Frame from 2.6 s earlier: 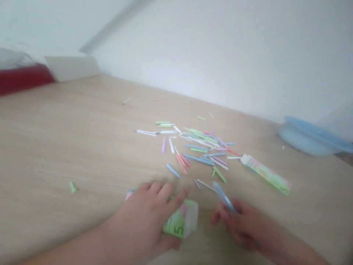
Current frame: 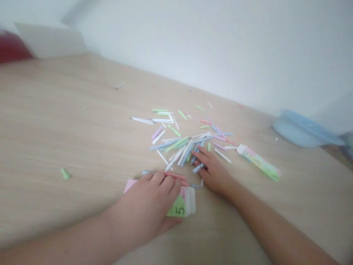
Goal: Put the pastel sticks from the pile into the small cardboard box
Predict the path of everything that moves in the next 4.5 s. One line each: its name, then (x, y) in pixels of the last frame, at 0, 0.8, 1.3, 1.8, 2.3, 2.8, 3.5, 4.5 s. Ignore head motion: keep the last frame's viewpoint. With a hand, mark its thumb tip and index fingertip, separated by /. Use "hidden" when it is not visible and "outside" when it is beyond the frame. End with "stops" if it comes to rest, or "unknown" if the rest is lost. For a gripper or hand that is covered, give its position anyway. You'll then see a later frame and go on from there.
pastel cardboard box with a large 5: (158, 198) (160, 196) (161, 196) (164, 192) (159, 186) (159, 186) (161, 188) (159, 204)
blue pen-like stick: (199, 168) (202, 189) (203, 201) (207, 193) (212, 201) (204, 204) (216, 189) (205, 204)
left hand: (179, 218)/(181, 188) (178, 215)/(181, 186) (180, 212)/(183, 183) (180, 205)/(183, 178) (183, 224)/(199, 208) (185, 224)/(199, 222) (181, 210)/(187, 187) (179, 220)/(183, 188)
right hand: (198, 164)/(191, 152) (209, 194)/(201, 191) (205, 206)/(195, 197) (212, 197)/(216, 186) (223, 189)/(224, 181) (216, 185)/(215, 177) (230, 180)/(224, 183) (211, 209)/(208, 203)

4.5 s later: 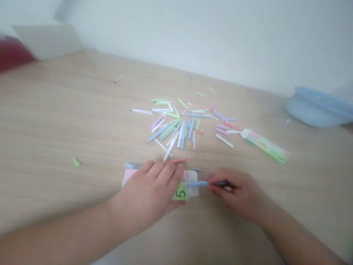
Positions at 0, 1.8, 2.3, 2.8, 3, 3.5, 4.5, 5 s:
pastel cardboard box with a large 5: (159, 184) (155, 183) (153, 178) (152, 179) (152, 178) (152, 178) (155, 179) (157, 186)
white pen-like stick: (180, 136) (180, 136) (180, 136) hidden hidden hidden (199, 181) (196, 193)
white pen-like stick: (172, 145) (172, 145) (172, 145) (172, 145) (164, 144) stops
left hand: (180, 198)/(182, 171) (178, 191)/(176, 171) (176, 184)/(174, 167) (177, 184)/(176, 166) (176, 184)/(175, 166) (178, 184)/(177, 164) (179, 189)/(179, 167) (182, 197)/(183, 175)
right hand: (210, 189)/(207, 184) outside (204, 176)/(187, 166) (184, 138)/(177, 137) (180, 137)/(179, 138) (186, 135)/(182, 133) (193, 184)/(188, 184) (199, 196)/(184, 191)

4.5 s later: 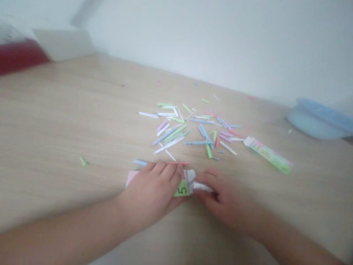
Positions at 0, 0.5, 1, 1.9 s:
blue pen-like stick: hidden hidden (201, 172) (206, 163)
white pen-like stick: (204, 188) (200, 199) (223, 174) (243, 165)
left hand: (183, 194)/(183, 172) (185, 202)/(187, 180) (180, 191)/(179, 171) (179, 189)/(180, 167)
right hand: (197, 190)/(191, 189) (202, 202)/(187, 197) (222, 178)/(215, 177) (228, 158)/(225, 169)

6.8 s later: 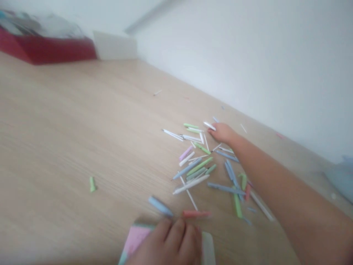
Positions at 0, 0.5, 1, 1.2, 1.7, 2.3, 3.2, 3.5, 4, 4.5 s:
pastel cardboard box with a large 5: (165, 249) (166, 256) (164, 244) (155, 236) (163, 227) stops
white pen-like stick: (211, 127) (206, 135) (242, 199) outside outside (243, 246) (253, 256) (257, 260) stops
thin white refill stick: (189, 193) (189, 193) (189, 193) (189, 193) (189, 193) (189, 193) (189, 193) (198, 191) outside outside
left hand: (186, 245)/(193, 234) outside/(198, 233) outside/(199, 226) (185, 258)/(191, 227) outside outside outside outside outside outside
right hand: (207, 131)/(209, 130) (207, 139)/(208, 135) (227, 188)/(226, 187) (223, 238)/(222, 240) outside/(213, 256) (234, 239)/(224, 224) (191, 199)/(193, 197) (204, 203)/(202, 199) outside outside

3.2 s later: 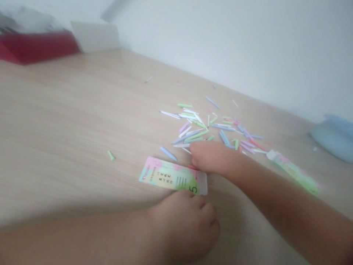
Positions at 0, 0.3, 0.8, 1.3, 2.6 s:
thin white refill stick: (188, 151) (197, 151) (231, 207) (225, 208) hidden
left hand: (210, 233)/(206, 229) (208, 227)/(212, 221) (217, 188)/(216, 202) (222, 192)/(217, 202) (229, 254)/(227, 248)
right hand: (194, 161)/(195, 160) (203, 159)/(202, 158) (238, 219)/(228, 218) (234, 217)/(229, 226) (222, 139)/(217, 138)

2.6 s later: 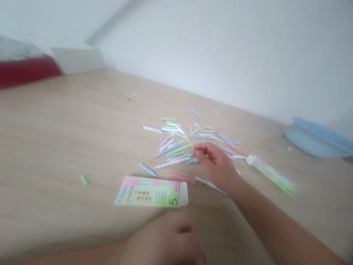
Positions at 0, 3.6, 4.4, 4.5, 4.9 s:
right hand: (197, 151)/(194, 150) (229, 153)/(227, 154) (199, 231)/(198, 238) (197, 235)/(195, 242) (199, 251)/(192, 225)

